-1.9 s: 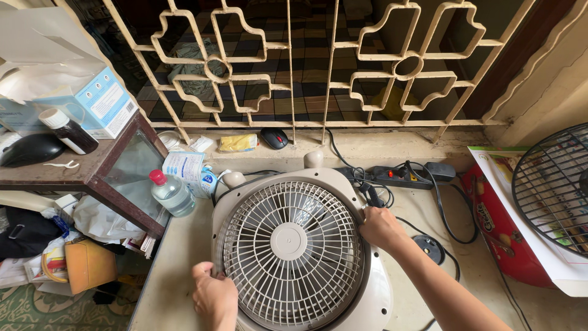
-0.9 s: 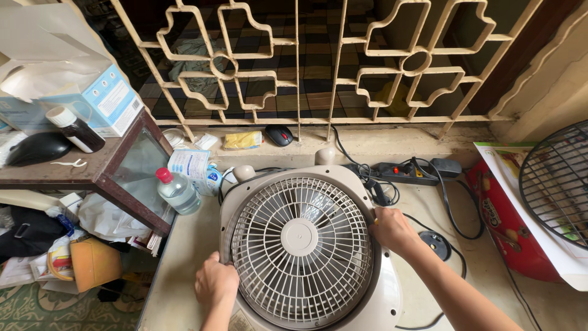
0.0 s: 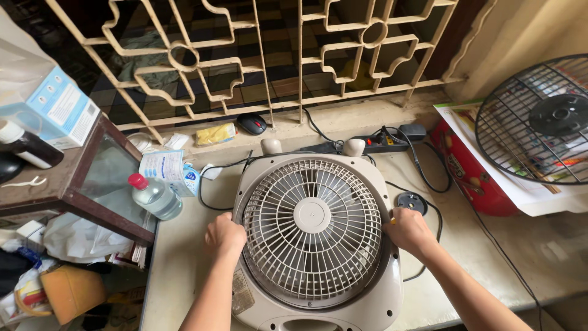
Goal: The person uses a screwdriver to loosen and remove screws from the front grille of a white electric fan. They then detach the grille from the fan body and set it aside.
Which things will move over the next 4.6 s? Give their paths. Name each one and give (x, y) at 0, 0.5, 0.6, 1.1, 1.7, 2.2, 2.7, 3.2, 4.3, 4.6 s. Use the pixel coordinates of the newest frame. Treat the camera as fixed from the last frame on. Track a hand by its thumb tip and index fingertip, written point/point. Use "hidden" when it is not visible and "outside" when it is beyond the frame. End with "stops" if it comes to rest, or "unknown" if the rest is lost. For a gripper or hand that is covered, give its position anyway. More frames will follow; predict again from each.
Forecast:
orange-handled screwdriver: (392, 222) (394, 235) (395, 235) (394, 233) (393, 233) (392, 230) hidden hidden (403, 177) (404, 173)
left hand: (233, 228)/(237, 222) (234, 221)/(238, 216) (234, 219)/(237, 213) (236, 220)/(240, 216) (235, 221)/(238, 218) (237, 220)/(240, 216) (260, 186)/(240, 185) (351, 209)/(326, 181) (351, 189)/(327, 175) (354, 181)/(335, 169)
right hand: (385, 226)/(391, 224) (386, 239)/(393, 238) (387, 240)/(392, 239) (384, 237)/(393, 236) (382, 237)/(390, 239) (386, 238)/(392, 235) (382, 238)/(390, 233) (378, 236)/(389, 228) (390, 174)/(393, 165) (392, 168)/(403, 156)

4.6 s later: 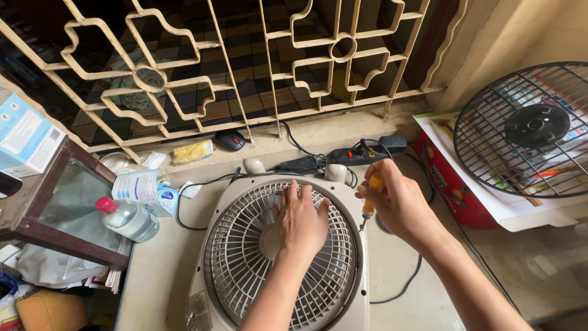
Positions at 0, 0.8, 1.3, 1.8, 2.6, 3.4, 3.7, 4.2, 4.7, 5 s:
orange-handled screwdriver: (371, 196) (372, 194) (364, 191) (359, 190) (352, 191) (347, 193) (345, 194) (341, 198) (341, 202) (341, 203)
right hand: (359, 191)/(370, 178) (366, 183)/(378, 177) (360, 185)/(367, 177) (354, 184)/(357, 175) (348, 189)/(346, 179) (342, 197)/(341, 184) (339, 200)/(339, 186) (336, 202)/(335, 189) (345, 202)/(333, 189) (352, 199)/(335, 186)

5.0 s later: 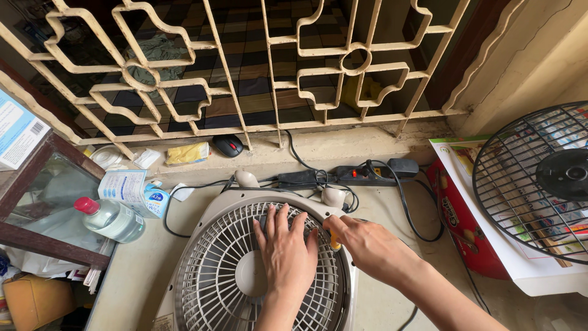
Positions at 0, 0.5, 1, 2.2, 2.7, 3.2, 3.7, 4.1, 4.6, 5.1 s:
right hand: (347, 239)/(331, 220) (338, 239)/(340, 226) (331, 244)/(341, 232) (354, 234)/(334, 228) (342, 237)/(344, 227) (329, 250)/(341, 228) (326, 245)/(341, 237) (336, 255)/(340, 243) (341, 237)/(336, 227) (335, 254)/(350, 235)

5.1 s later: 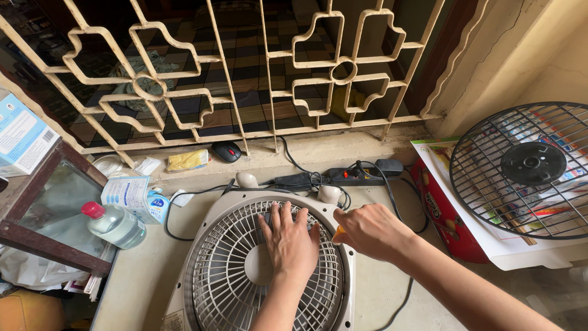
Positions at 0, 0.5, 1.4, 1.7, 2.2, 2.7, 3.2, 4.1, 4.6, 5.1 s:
right hand: (335, 240)/(347, 222) (333, 241)/(352, 228) (352, 231)/(335, 223) (340, 229)/(336, 220) (332, 236)/(340, 217) (329, 237)/(349, 229) (332, 234)/(336, 231) (339, 226)/(338, 218) (331, 238)/(347, 225) (328, 234)/(352, 230)

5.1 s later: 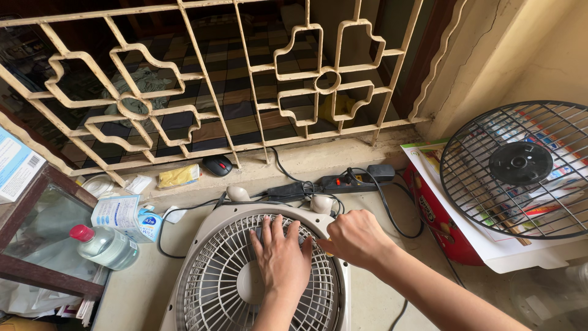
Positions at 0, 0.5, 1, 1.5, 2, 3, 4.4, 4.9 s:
right hand: (320, 245)/(345, 240) (321, 254)/(331, 246) (337, 236)/(328, 231) (328, 249)/(334, 232) (327, 251)/(333, 229) (319, 246)/(340, 239) (326, 252)/(335, 233) (322, 250)/(339, 240)

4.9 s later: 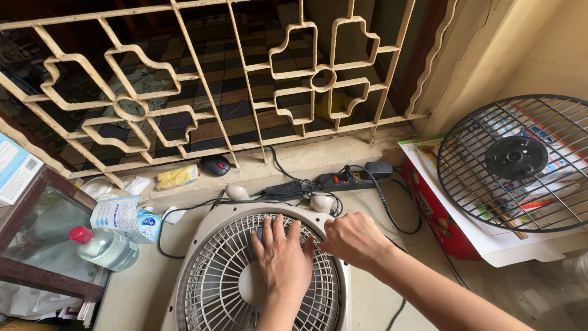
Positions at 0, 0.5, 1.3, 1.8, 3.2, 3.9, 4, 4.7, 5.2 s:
right hand: (321, 249)/(338, 238) (320, 244)/(337, 237) (330, 237)/(330, 233) (325, 248)/(333, 230) (334, 244)/(324, 238) (332, 247)/(339, 235) (330, 246)/(339, 233) (320, 249)/(342, 236) (320, 244)/(344, 239)

